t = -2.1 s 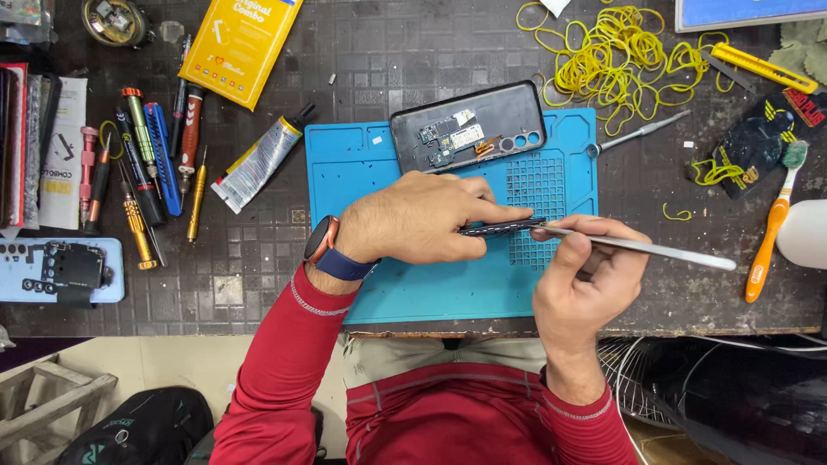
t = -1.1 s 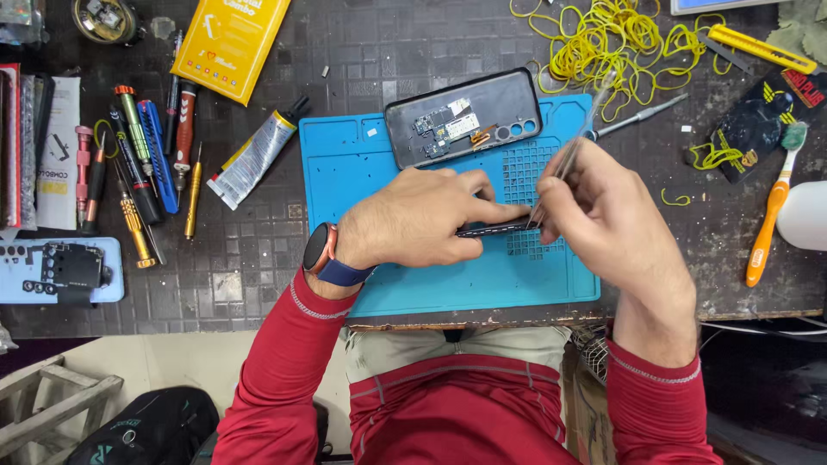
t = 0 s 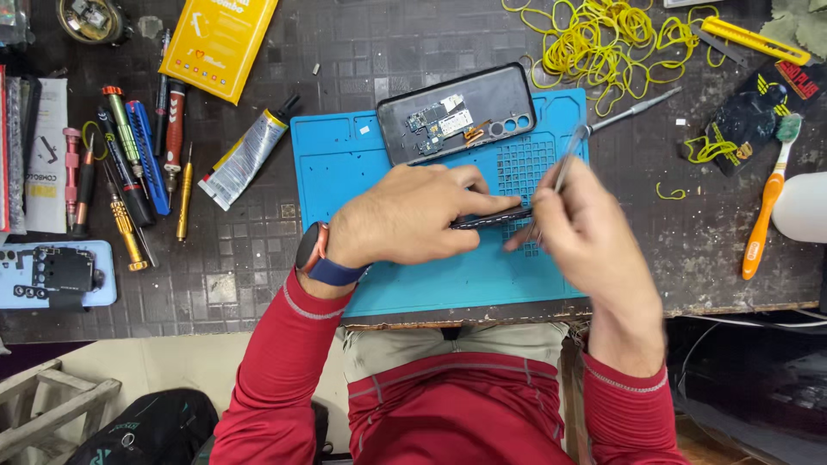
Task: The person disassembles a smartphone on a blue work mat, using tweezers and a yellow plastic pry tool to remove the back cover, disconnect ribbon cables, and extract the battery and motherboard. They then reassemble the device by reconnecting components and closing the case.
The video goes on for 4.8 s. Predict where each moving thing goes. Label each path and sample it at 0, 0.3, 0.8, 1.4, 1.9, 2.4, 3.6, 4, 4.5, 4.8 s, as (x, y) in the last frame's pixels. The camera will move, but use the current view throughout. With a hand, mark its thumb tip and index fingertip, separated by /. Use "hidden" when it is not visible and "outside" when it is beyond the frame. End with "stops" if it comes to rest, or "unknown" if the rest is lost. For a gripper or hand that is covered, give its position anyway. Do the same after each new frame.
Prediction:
opened smartphone body: (488, 220) (491, 219) (477, 244) (471, 260) (479, 253) (474, 234) (468, 233) (471, 239) stops
metal tweezers: (566, 165) (587, 176) (613, 156) (668, 133) stops
yellow utility knife: (756, 41) (756, 41) (756, 41) (756, 41) (742, 54) (817, 19) (726, 214) (657, 244) (672, 254) (663, 253)
left hand: (469, 240)/(516, 206) (468, 239)/(517, 204) (492, 249)/(537, 228) (507, 240)/(523, 266) (511, 259)/(543, 255) (436, 249)/(540, 224) (413, 195)/(513, 232) (414, 204)/(509, 241) (417, 214)/(511, 244) (419, 215)/(514, 246)
right hand: (541, 193)/(538, 198) (570, 192)/(561, 204) (605, 182)/(620, 188) (761, 120)/(764, 101) (758, 93)/(779, 73) (822, 65)/(817, 64) (697, 238)/(706, 208) (638, 268)/(634, 240) (630, 281)/(642, 248) (632, 282)/(643, 249)

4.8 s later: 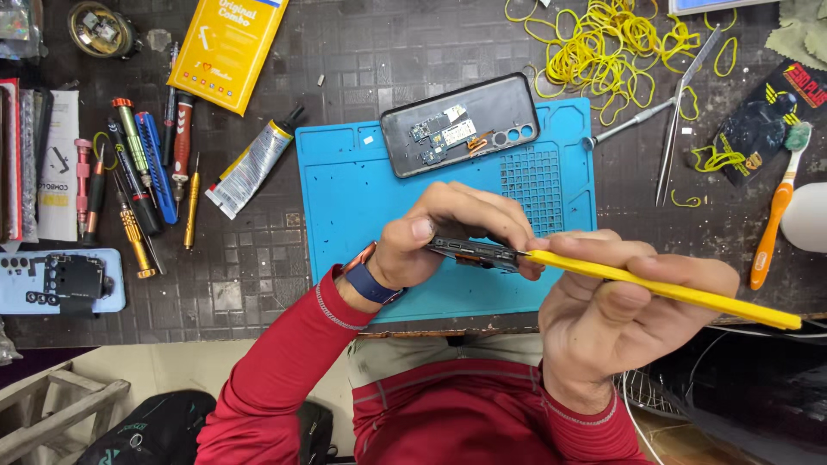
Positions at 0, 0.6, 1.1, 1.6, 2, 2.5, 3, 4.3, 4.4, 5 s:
opened smartphone body: (473, 253) (473, 247) (473, 247) (479, 228) (476, 261) (476, 252) (476, 250) (469, 260) (470, 264) (471, 246)
yellow utility knife: (663, 288) (638, 353) (639, 191) (678, 179) (670, 139) (570, 200) (564, 215) (567, 74) (630, 38) (753, 49)
small black speaker cover: hidden hidden hidden (474, 204) (513, 221) (512, 203) (508, 207) (498, 103) (502, 113) (502, 113)
left hand: (420, 227)/(517, 256) (421, 223)/(517, 247) (421, 218)/(516, 252) (436, 164)/(532, 207) (481, 149)/(544, 239) (472, 137)/(544, 212) (475, 140)/(542, 218) (501, 158)/(532, 227) (518, 188)/(533, 227) (500, 222)/(519, 215)
right hand: (636, 297)/(648, 262) (597, 333)/(640, 305) (628, 194)/(619, 191) (682, 188)/(649, 185) (648, 142)/(634, 143) (528, 223)/(547, 194) (527, 228)/(550, 199) (542, 114)/(578, 105) (617, 80)/(635, 77) (748, 94)/(800, 51)

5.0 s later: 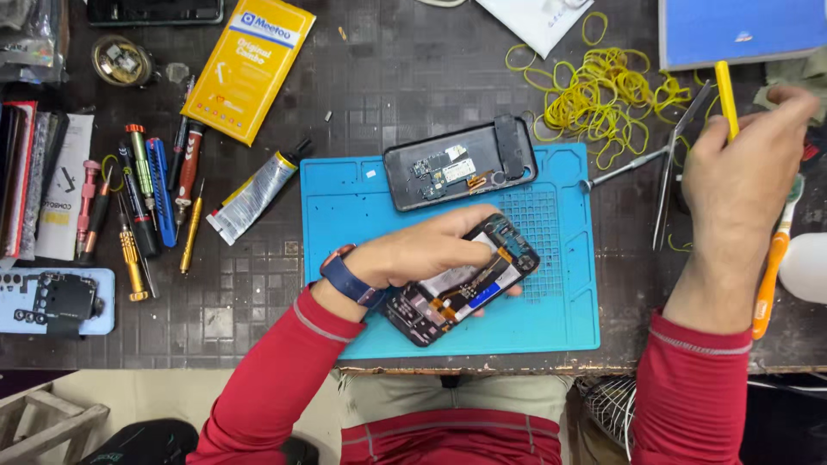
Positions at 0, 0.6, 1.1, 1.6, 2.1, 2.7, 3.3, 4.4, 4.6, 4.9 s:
opened smartphone body: (463, 280) (454, 302) (460, 300) (504, 162) (471, 196) (464, 216) (467, 223) (465, 223) (465, 229) (467, 233)
yellow utility knife: (728, 103) (697, 122) stops
left hand: (492, 258)/(511, 250) (475, 260)/(503, 250) (478, 251)/(487, 226) (421, 167)/(459, 127) (457, 190)/(499, 155) (434, 164)/(510, 180) (412, 158)/(513, 170) (412, 154)/(512, 185) (423, 173)/(507, 189) (426, 178)/(507, 191)
right hand: (727, 141)/(772, 105) (537, 201)/(526, 205) (506, 267)/(501, 245) (581, 196)/(563, 144) (500, 283)/(468, 217) (519, 266)/(488, 245) (514, 227)/(519, 182) (551, 170)/(545, 171) (525, 166)/(528, 175) (522, 167)/(523, 176)

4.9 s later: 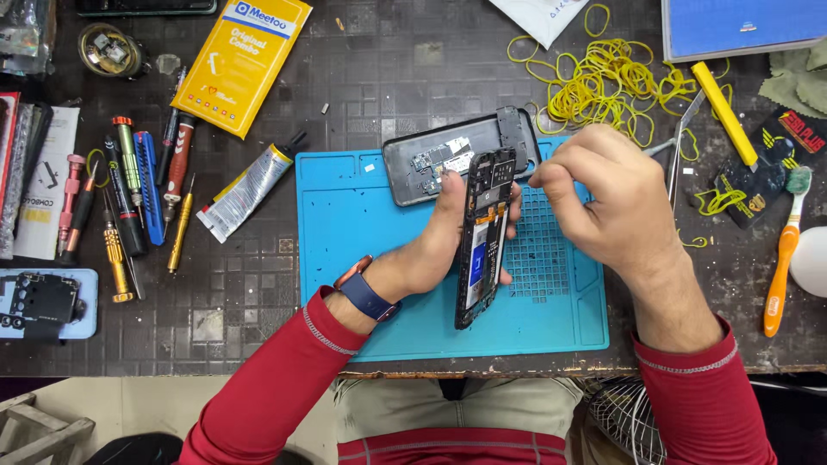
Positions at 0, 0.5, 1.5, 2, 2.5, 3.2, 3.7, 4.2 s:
opened smartphone body: (485, 236) (481, 225) (476, 227) (477, 224) (472, 219) stops
left hand: (445, 177)/(525, 195) (437, 146)/(529, 180) (433, 138)/(525, 188) (433, 137)/(520, 182) (426, 133)/(514, 168) (414, 129)/(506, 163) (417, 128)/(508, 165) (419, 136)/(505, 172)
right hand: (543, 167)/(544, 177) (542, 177)/(545, 160) (531, 209)/(529, 195) (534, 216)/(541, 208) (554, 237)/(560, 240) (565, 254)/(568, 254) (560, 268)/(569, 261) (548, 288)/(553, 287)

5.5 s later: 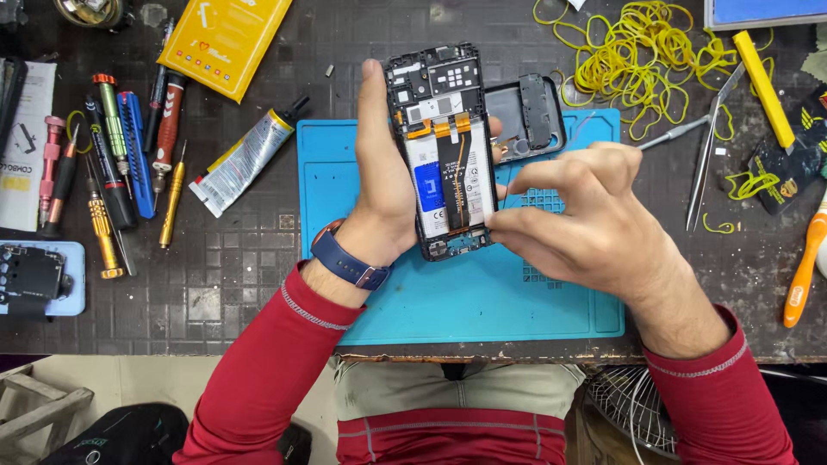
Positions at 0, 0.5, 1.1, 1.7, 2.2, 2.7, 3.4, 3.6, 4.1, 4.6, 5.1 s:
opened smartphone body: (442, 152) (445, 153) (446, 158) (453, 161) (359, 104) (395, 126) (411, 132) (414, 132) (419, 136) (421, 139) (428, 143)
thin red antenna cable: (581, 125) (582, 125) (581, 133) (588, 142) (454, 57) (504, 97) hidden hidden hidden hidden (500, 286)
left hand: (360, 68)/(478, 94) (361, 72)/(475, 98) (368, 69)/(481, 102) (380, 71)/(492, 109) (233, 49)/(373, 30) (280, 60)/(418, 60) (307, 62)/(451, 82) (314, 63)/(449, 80) (315, 68)/(453, 85) (325, 70)/(457, 86) (336, 73)/(457, 87)
right hand: (501, 237)/(501, 229) (523, 217)/(501, 208) (520, 235)/(514, 231) (519, 272)/(520, 265) (576, 125)/(571, 118) (521, 179)/(509, 163) (492, 209)/(494, 196) (501, 207)/(497, 198) (500, 206)/(513, 212) (486, 246)/(511, 225) (482, 257)/(540, 260)

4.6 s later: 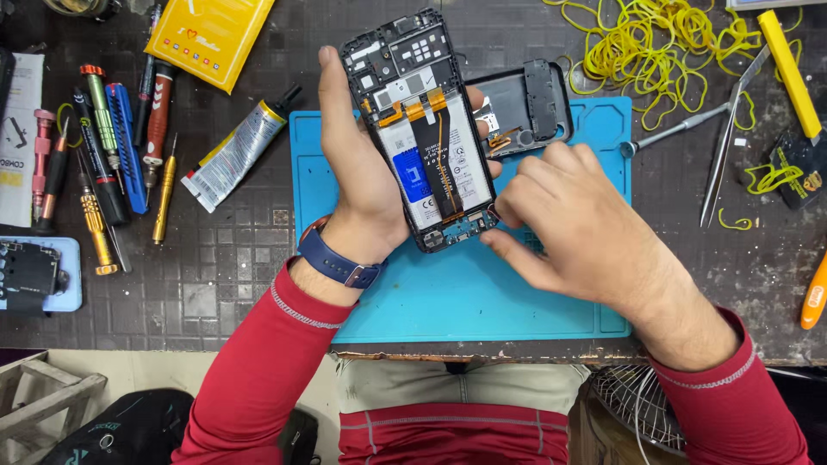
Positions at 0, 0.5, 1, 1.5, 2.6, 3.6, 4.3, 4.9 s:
opened smartphone body: (419, 129) (426, 134) (407, 121) (434, 140) (490, 190) (493, 223) (500, 212) (491, 198)
metal tweezers: (720, 159) (720, 159) (720, 159) (720, 159) (720, 159) (720, 159) (743, 198) hidden
thin red antenna cable: hidden (501, 286) hidden hidden hidden (528, 97) (528, 97) hidden
left hand: (315, 57)/(457, 71) (327, 60)/(457, 72) (293, 42)/(446, 58) (325, 53)/(477, 72) (428, 101)/(541, 129) (493, 124)/(554, 187) (454, 115)/(558, 167) (428, 95)/(547, 141)
right hand: (488, 242)/(515, 220) (483, 254)/(544, 258) (568, 142)/(561, 146) (545, 132)/(535, 99) (638, 245)/(622, 244) (791, 72)/(789, 82) (758, 115)/(766, 125) outside

